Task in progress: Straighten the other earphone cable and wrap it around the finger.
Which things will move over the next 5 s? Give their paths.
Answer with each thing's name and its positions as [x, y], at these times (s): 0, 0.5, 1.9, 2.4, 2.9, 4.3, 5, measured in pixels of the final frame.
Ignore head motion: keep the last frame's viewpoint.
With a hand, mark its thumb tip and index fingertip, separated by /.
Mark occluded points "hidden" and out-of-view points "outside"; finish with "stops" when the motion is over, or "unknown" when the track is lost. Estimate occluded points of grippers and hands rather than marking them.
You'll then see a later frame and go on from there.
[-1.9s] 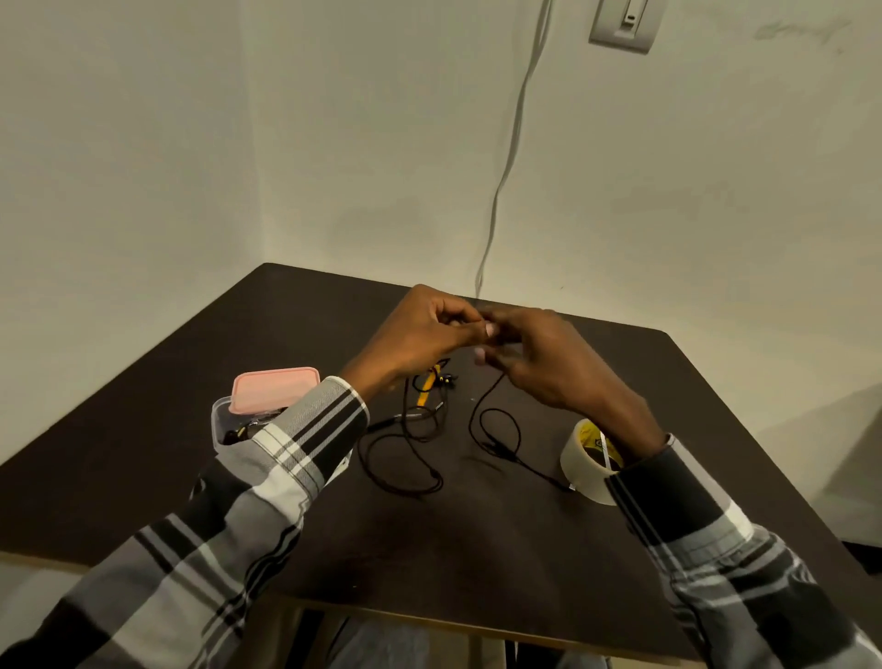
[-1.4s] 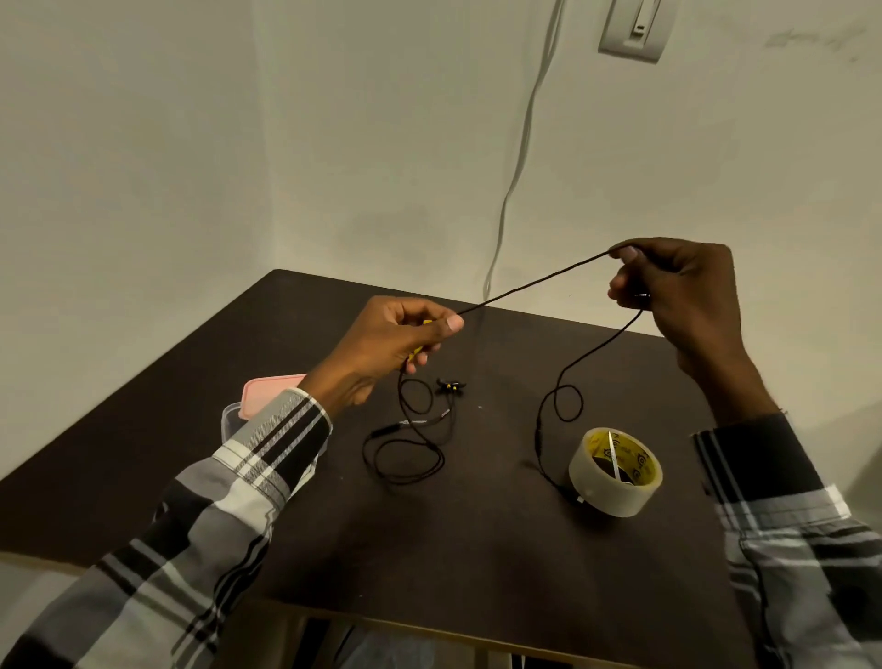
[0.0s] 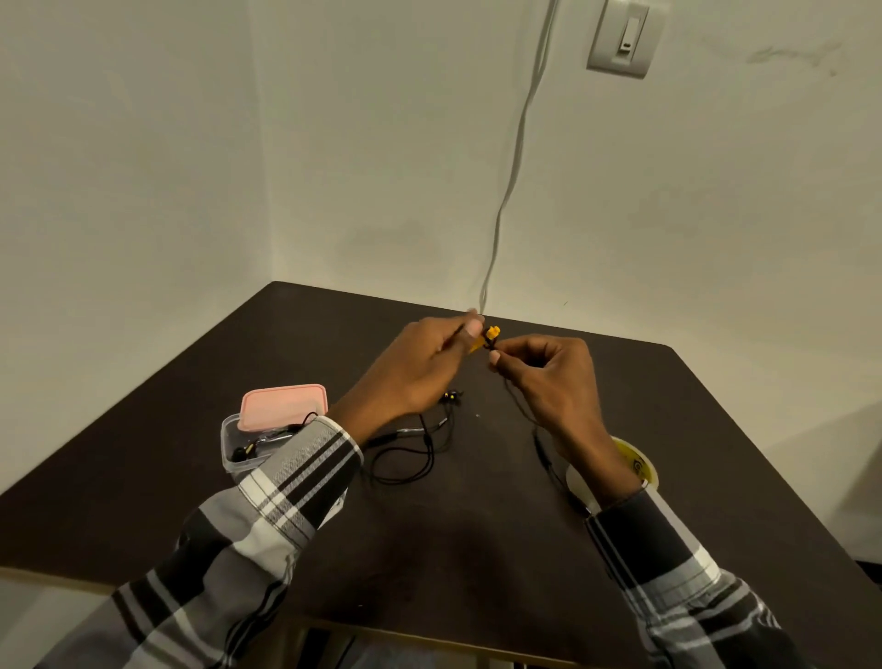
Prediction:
black earphones with yellow strap: [491, 341] [515, 283] [519, 256] [499, 299] [556, 257] [500, 288] [494, 309]
left hand: [485, 318]/[499, 329] [424, 297]/[436, 313] [448, 312]/[451, 328] [472, 311]/[470, 328] [440, 338]/[447, 356] [371, 338]/[384, 323] [416, 303]/[425, 310]
right hand: [492, 350]/[489, 351] [570, 284]/[580, 291] [620, 259]/[602, 257] [520, 292]/[511, 300] [673, 179]/[655, 191] [587, 282]/[592, 301] [557, 303]/[562, 313]

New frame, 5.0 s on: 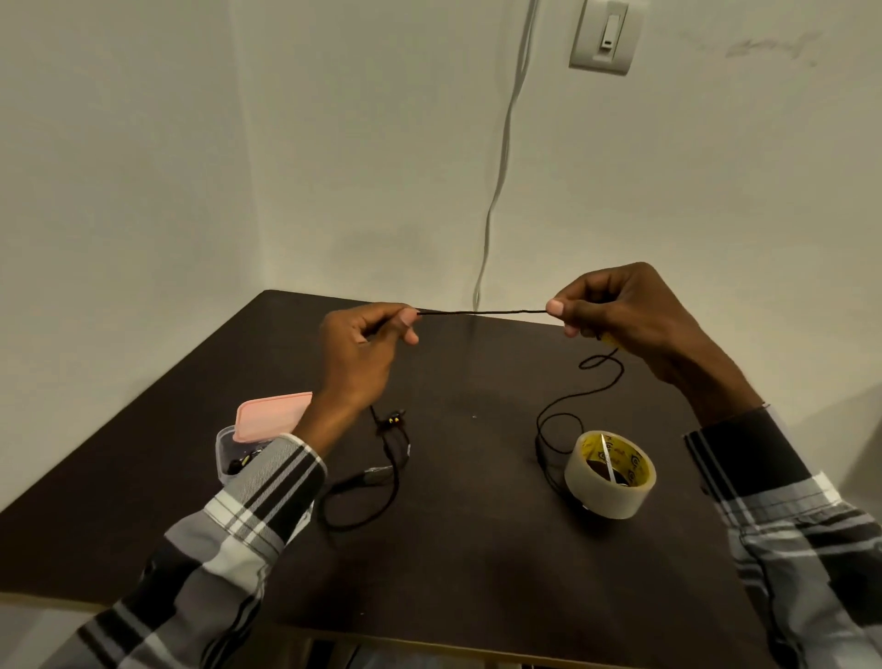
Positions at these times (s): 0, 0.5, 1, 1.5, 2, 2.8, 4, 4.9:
black earphones with yellow strap: [485, 312] [491, 356] [480, 330] [462, 322] [467, 280] [458, 286] [435, 268] [478, 288]
left hand: [408, 308]/[417, 315] [478, 338]/[477, 320] [441, 326]/[450, 336] [415, 316]/[427, 329] [373, 287]/[388, 296] [324, 295]/[338, 301] [287, 294]/[302, 299] [481, 315]/[472, 295]
right hand: [547, 303]/[553, 313] [496, 329]/[497, 342] [525, 326]/[525, 333] [552, 307]/[568, 329] [595, 265]/[600, 276] [608, 245]/[602, 285] [608, 231]/[622, 229] [510, 287]/[513, 286]

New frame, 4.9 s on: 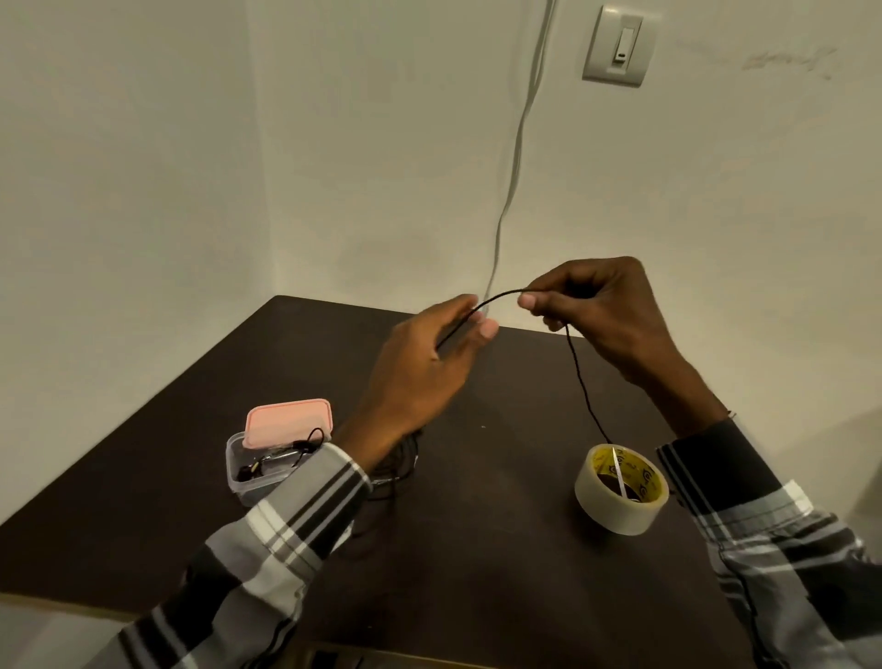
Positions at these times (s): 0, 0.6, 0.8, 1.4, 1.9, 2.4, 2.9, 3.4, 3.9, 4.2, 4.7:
black earphones with yellow strap: [489, 299] [469, 308] [460, 373] [468, 444] [436, 428] [490, 344] [506, 359] [546, 323] [512, 346] [489, 360] [532, 346]
left hand: [493, 326]/[483, 306] [361, 315]/[377, 310] [465, 329]/[456, 315] [485, 300]/[491, 305] [410, 266]/[416, 275] [471, 355]/[476, 364] [492, 354]/[496, 365] [487, 344]/[486, 354] [481, 356]/[481, 370] [461, 324]/[457, 340] [499, 378]/[499, 385]
right hand: [521, 299]/[524, 298] [596, 298]/[597, 301] [533, 333]/[532, 333] [528, 372]/[516, 374] [511, 398]/[492, 404] [624, 280]/[606, 275] [515, 367]/[503, 362] [645, 289]/[631, 293] [501, 361]/[486, 352] [522, 395]/[515, 409] [634, 284]/[623, 277]

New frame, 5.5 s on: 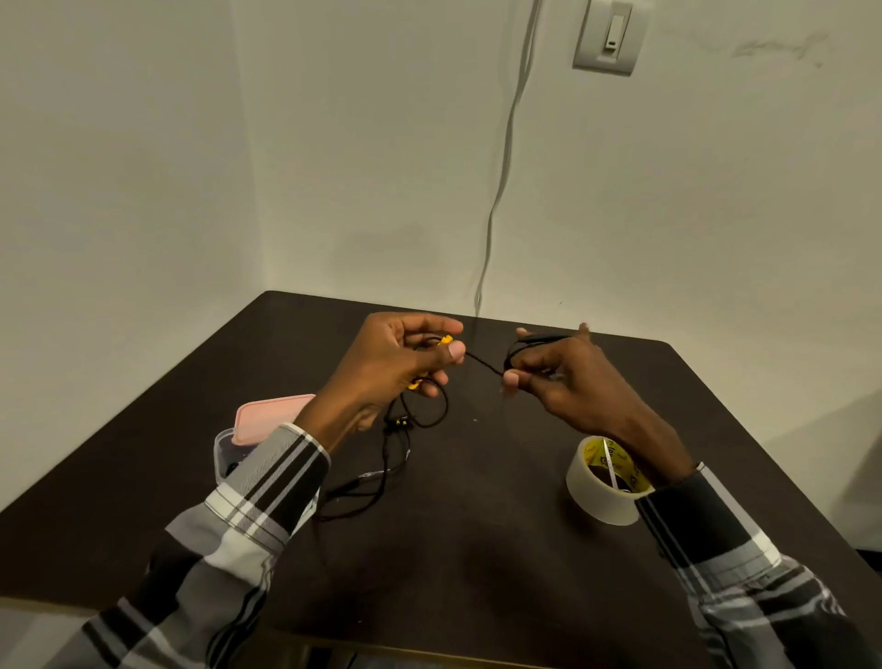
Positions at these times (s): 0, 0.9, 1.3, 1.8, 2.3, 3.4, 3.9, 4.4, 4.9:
black earphones with yellow strap: [480, 360] [583, 294] [546, 351] [485, 365] [568, 323] [523, 363] [535, 350] [509, 370] [476, 371]
left hand: [458, 348]/[461, 332] [424, 359]/[427, 373] [458, 379]/[458, 401] [427, 302]/[405, 351] [461, 332]/[463, 361] [450, 320]/[450, 337] [483, 404]/[488, 401] [465, 401]/[460, 391] [468, 381]/[452, 367]
right hand: [507, 371]/[506, 387] [658, 264]/[670, 264] [552, 296]/[537, 308] [487, 372]/[492, 384] [611, 282]/[610, 282] [529, 377]/[519, 397] [556, 308]/[534, 307] [504, 334]/[483, 343] [463, 380]/[465, 410]

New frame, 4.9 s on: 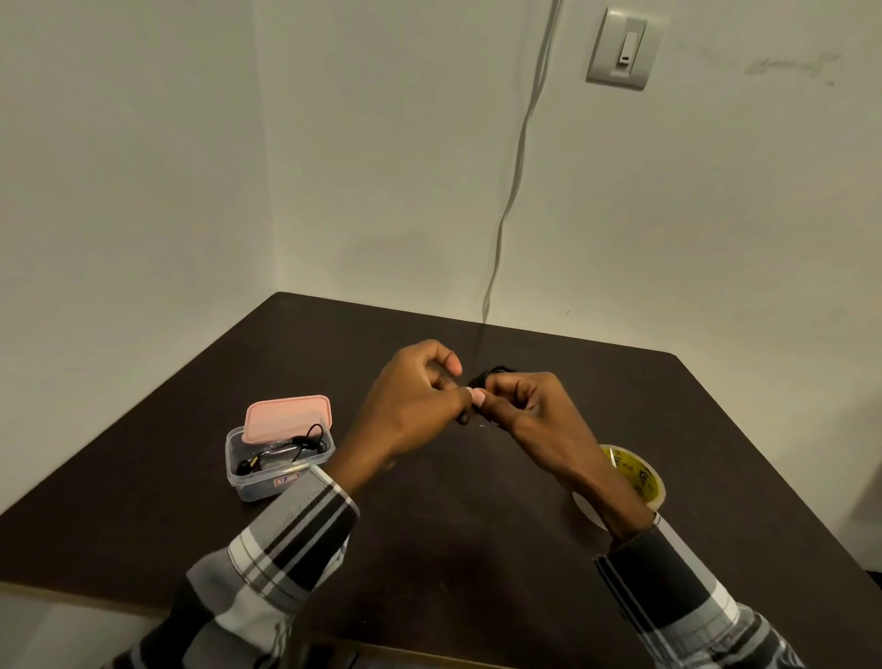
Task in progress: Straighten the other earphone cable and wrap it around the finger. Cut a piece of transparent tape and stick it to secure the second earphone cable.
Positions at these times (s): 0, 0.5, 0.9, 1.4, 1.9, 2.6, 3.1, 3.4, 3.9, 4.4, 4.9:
black earphones with yellow strap: [485, 378] [495, 409] [491, 427] [485, 434] [475, 421] [465, 434] [464, 429] [489, 434] [504, 438] [513, 442] [492, 418]
small metal scissors: [618, 480] [618, 480] [618, 480] [618, 480] [618, 480] [618, 480] [618, 480] [618, 480] [613, 462] [545, 470] [508, 451]
left hand: [477, 388]/[461, 373] [458, 355]/[462, 358] [503, 391]/[511, 363] [493, 386]/[502, 383] [479, 371]/[491, 377] [472, 380]/[484, 406] [481, 390]/[490, 411] [505, 399]/[499, 420] [520, 421]/[531, 432] [532, 424]/[544, 437] [507, 401]/[519, 405]
right hand: [471, 387]/[472, 416] [489, 402]/[476, 416] [495, 409]/[479, 417] [494, 395]/[481, 413] [493, 380]/[483, 392] [482, 377]/[467, 378] [489, 382]/[471, 374] [624, 371]/[620, 367] [609, 474]/[627, 470] [530, 445]/[527, 465] [512, 464]/[504, 450]

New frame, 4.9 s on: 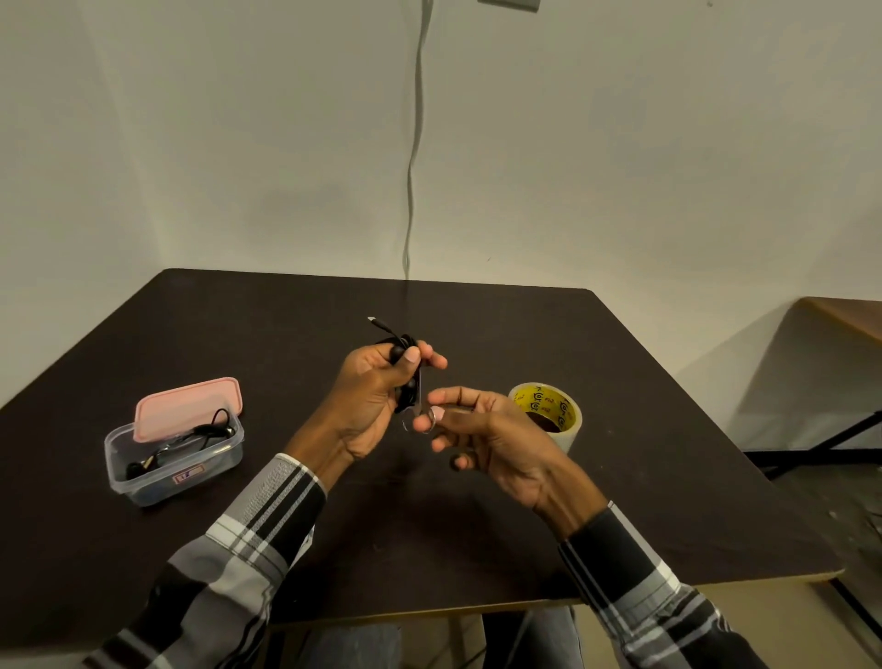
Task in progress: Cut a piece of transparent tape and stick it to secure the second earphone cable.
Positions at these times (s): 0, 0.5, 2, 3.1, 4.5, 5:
black earphones with yellow strap: [405, 370] [407, 367] [383, 354] [391, 363] [390, 366] [386, 374]
roll of transparent tape: [546, 418] [546, 418] [437, 395] [436, 415] [432, 416] [440, 424]
small metal scissors: [420, 400] [422, 396] [480, 392] [470, 403] [471, 405] [480, 381]
left hand: [418, 351]/[431, 353] [424, 353]/[438, 359] [430, 361]/[400, 365] [438, 395]/[405, 382] [438, 396]/[390, 387] [441, 396]/[394, 396]
right hand: [429, 412]/[421, 400] [409, 422]/[408, 401] [463, 423]/[458, 403] [453, 432]/[450, 417] [452, 432]/[439, 410] [454, 402]/[446, 403]

